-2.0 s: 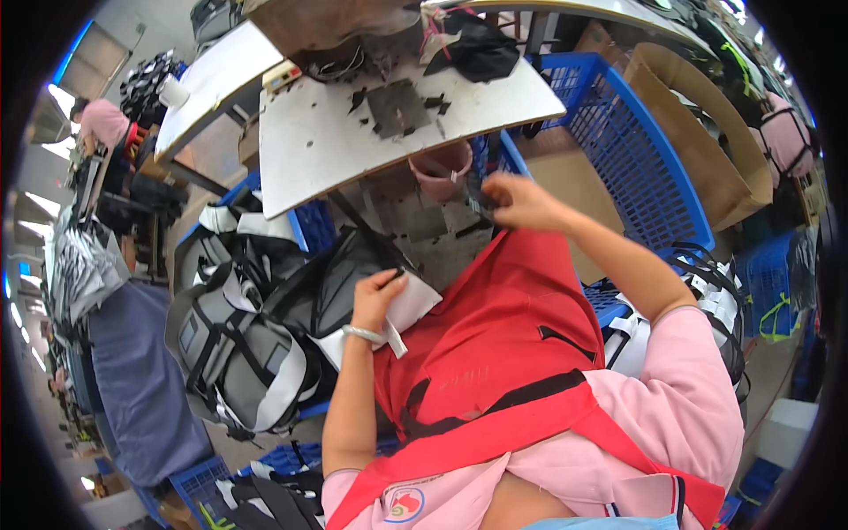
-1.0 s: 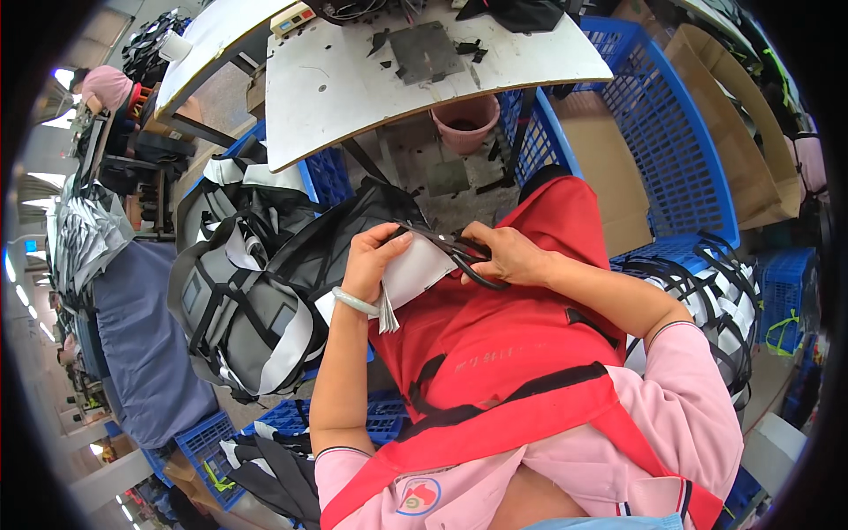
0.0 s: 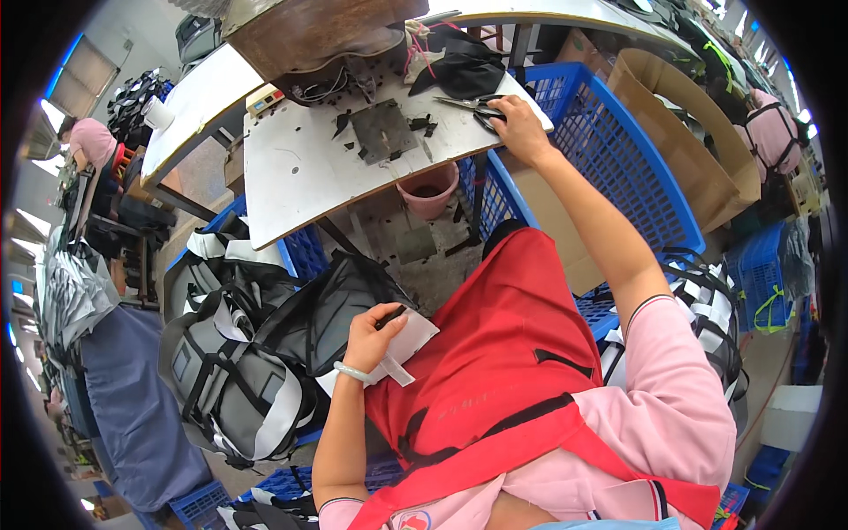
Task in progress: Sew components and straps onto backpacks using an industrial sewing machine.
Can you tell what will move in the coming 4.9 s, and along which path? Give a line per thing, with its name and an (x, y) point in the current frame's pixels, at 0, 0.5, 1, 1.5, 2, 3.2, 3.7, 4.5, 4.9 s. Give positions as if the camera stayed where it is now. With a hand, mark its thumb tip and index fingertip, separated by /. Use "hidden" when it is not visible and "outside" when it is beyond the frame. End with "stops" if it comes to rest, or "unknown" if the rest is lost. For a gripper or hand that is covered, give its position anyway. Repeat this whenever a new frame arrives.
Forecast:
black-handled scissors: (477, 109) (499, 104) stops
grey backpack panel with white trim: (338, 315) (329, 323) (443, 302) (551, 191) (518, 245) (607, 293) (510, 218) (485, 190) (472, 187)
grey backpack panel with white trim: (232, 382) (232, 382) (232, 382) (232, 382) (232, 382) (384, 318) (362, 276) (355, 264) (360, 253)
left hand: (404, 318)/(403, 310) (405, 342)/(395, 334) (336, 293)/(336, 276) (415, 316)/(435, 291) (532, 334)/(533, 328) (518, 341)/(539, 317) (387, 178)/(388, 174) (363, 119)/(365, 118) (360, 114)/(365, 111)
right hand: (491, 121)/(492, 103) (431, 353)/(395, 325) (564, 302)/(568, 283) (714, 192)/(715, 172) (586, 198)/(574, 186) (562, 339)/(559, 297) (424, 163)/(426, 158) (391, 112)/(396, 117) (393, 98)/(399, 100)

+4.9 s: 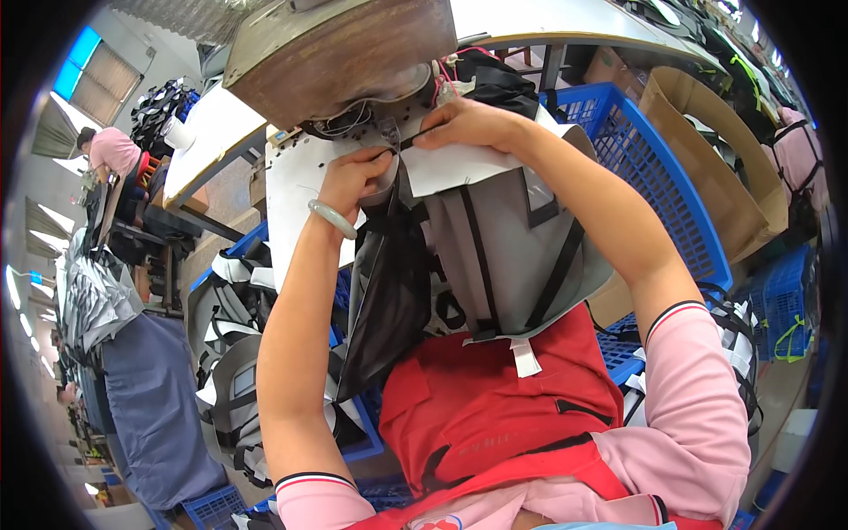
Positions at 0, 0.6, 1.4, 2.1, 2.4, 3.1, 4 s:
grey backpack panel with white trim: (504, 238) (586, 276) (609, 280) (669, 298) (654, 320) (659, 405) (608, 297)
grey backpack panel with white trim: (387, 285) (445, 335) (489, 329) (437, 340) (415, 349) (342, 383) (472, 312)
grey backpack panel with white trim: (245, 397) (245, 397) (245, 397) (245, 397) (245, 397) hidden (388, 360)
left hand: (386, 158)/(392, 152) (526, 403)/(534, 395) (358, 367)/(359, 362) (401, 447)/(382, 438) (385, 451)/(370, 451) outside (411, 260)/(409, 254)
right hand: (421, 141)/(427, 140) (507, 310)/(501, 279) (585, 338)/(552, 339) (669, 273)/(671, 261) (644, 295)/(643, 280) (635, 408)/(639, 387) (505, 273)/(495, 255)

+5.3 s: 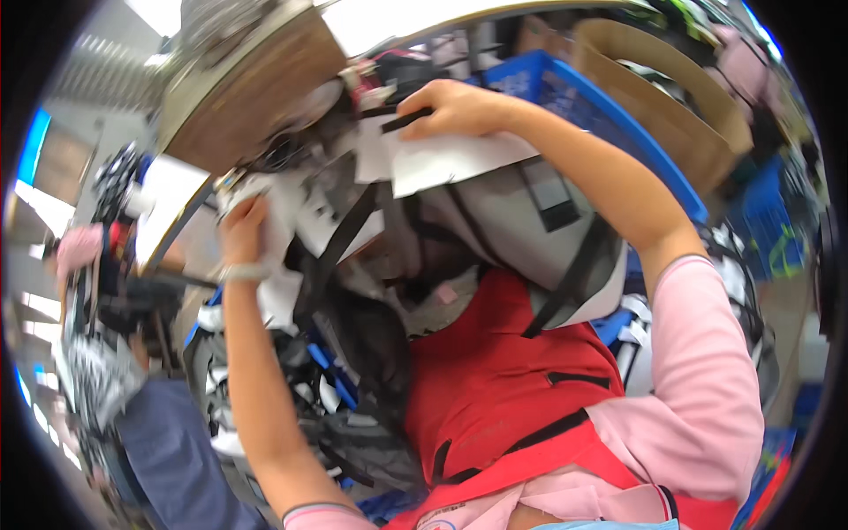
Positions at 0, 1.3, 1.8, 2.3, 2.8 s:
grey backpack panel with white trim: (523, 212) (734, 360) (749, 332) hidden hidden
grey backpack panel with white trim: (338, 311) (398, 358) (413, 361) (461, 362) (451, 364)
left hand: (262, 199)/(263, 197) (426, 284)/(421, 277) (448, 285)/(445, 276) (575, 378)/(580, 367) (400, 439)/(397, 432)
right hand: (405, 140)/(401, 121) (736, 299)/(738, 307) (750, 270)/(750, 265) (545, 310)/(537, 271) (529, 277)/(516, 264)

